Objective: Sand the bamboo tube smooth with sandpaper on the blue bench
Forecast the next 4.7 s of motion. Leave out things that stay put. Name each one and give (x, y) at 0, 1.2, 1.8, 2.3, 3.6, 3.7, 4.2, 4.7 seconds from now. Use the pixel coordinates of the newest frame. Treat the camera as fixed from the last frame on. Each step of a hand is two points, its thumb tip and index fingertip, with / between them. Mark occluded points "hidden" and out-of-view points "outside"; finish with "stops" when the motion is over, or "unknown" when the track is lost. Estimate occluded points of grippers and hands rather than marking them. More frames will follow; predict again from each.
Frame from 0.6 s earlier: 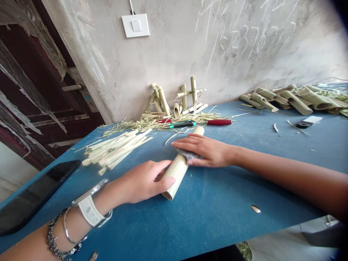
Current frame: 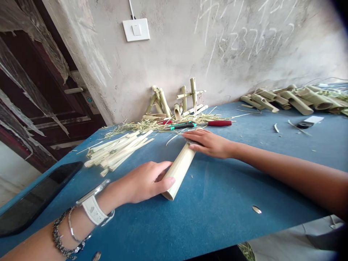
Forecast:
dark folded sandpaper: (192, 142) (200, 137) (198, 138) (195, 141) (193, 144) (187, 154) (192, 145) (193, 144)
left hand: (178, 178)/(174, 172) (177, 178)/(173, 173) (178, 177)/(171, 178) (177, 177)/(173, 175) stops
right hand: (189, 150)/(179, 137) (192, 141)/(186, 134) (192, 142)/(185, 134) (192, 147)/(181, 139) (187, 151)/(178, 137) (185, 164)/(171, 145) (188, 150)/(178, 138) (188, 150)/(178, 138)

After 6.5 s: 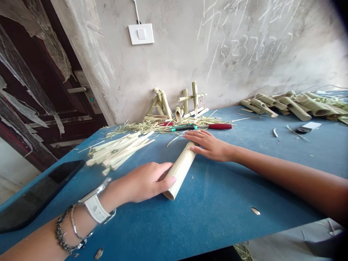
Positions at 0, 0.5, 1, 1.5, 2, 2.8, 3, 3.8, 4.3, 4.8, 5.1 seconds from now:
dark folded sandpaper: hidden hidden hidden (194, 149) (199, 144) (190, 145) (188, 143) (188, 153) (190, 150) (190, 150) (192, 143)
left hand: (178, 177)/(174, 175) (178, 177)/(174, 176) (178, 178)/(171, 179) (178, 178)/(174, 175) (178, 178)/(173, 177) (178, 178)/(170, 179) stops
right hand: (190, 149)/(182, 137) (192, 148)/(181, 137) (189, 169)/(172, 152) (199, 160)/(181, 144) (199, 151)/(191, 146) (194, 153)/(182, 144) (192, 155)/(181, 141) (194, 149)/(182, 155) (195, 155)/(183, 150) (196, 160)/(182, 152) (195, 149)/(184, 144)

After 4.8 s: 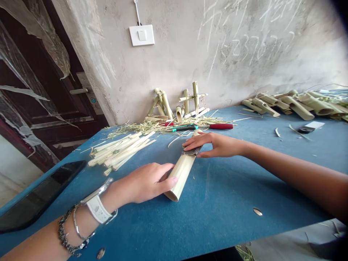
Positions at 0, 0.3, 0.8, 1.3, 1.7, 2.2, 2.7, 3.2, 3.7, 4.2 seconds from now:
dark folded sandpaper: (191, 151) (193, 143) (192, 144) (194, 144) (193, 142) (200, 137) (197, 132) (198, 134) (200, 132) (196, 142)
right hand: (197, 160)/(183, 152) (196, 149)/(185, 144) (197, 149)/(185, 144) (198, 150)/(187, 144) (196, 144)/(188, 142) (198, 142)/(188, 135) (199, 130)/(194, 128) (198, 133)/(200, 136) (200, 133)/(196, 130) (198, 143)/(188, 143)

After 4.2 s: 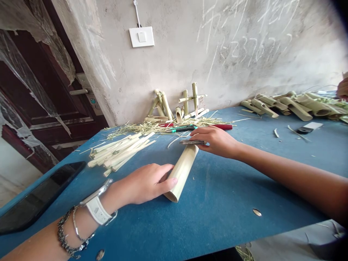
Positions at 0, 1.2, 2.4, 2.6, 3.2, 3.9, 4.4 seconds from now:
dark folded sandpaper: (195, 143) (197, 152) (198, 154) (198, 151) (195, 161) stops
right hand: (197, 144)/(188, 143) (196, 159)/(182, 150) (190, 162)/(178, 149) (190, 158)/(181, 146) (187, 170)/(178, 156) (189, 170)/(173, 160) (190, 168)/(175, 160)

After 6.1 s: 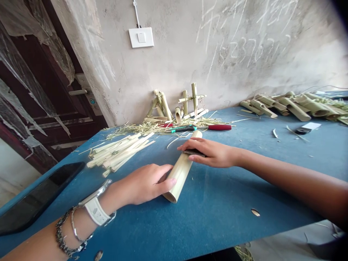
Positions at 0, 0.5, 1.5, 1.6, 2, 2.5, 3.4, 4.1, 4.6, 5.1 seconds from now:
dark folded sandpaper: (194, 152) (198, 152) (202, 146) (202, 147) (202, 146) (204, 147) (198, 143) (194, 154) (195, 149) (198, 149)
right hand: (189, 159)/(180, 152) (192, 158)/(183, 156) (195, 152)/(186, 152) (195, 153)/(186, 152) (195, 151)/(186, 151) (197, 151)/(189, 153) (203, 147)/(191, 142) (197, 158)/(190, 155) (199, 152)/(186, 150) (199, 150)/(189, 150)

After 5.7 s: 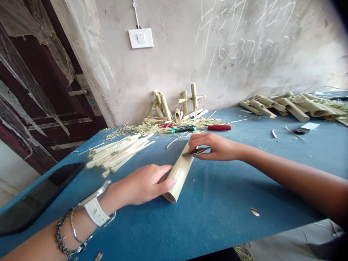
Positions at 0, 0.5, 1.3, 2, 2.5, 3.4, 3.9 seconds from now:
dark folded sandpaper: (196, 152) (195, 153) (195, 148) (195, 146) (194, 146) (192, 171) (194, 150)
right hand: (195, 155)/(189, 156) (195, 156)/(188, 157) (197, 148)/(187, 151) (198, 148)/(186, 148) (199, 148)/(186, 149) (198, 166)/(181, 169) (200, 150)/(186, 152)

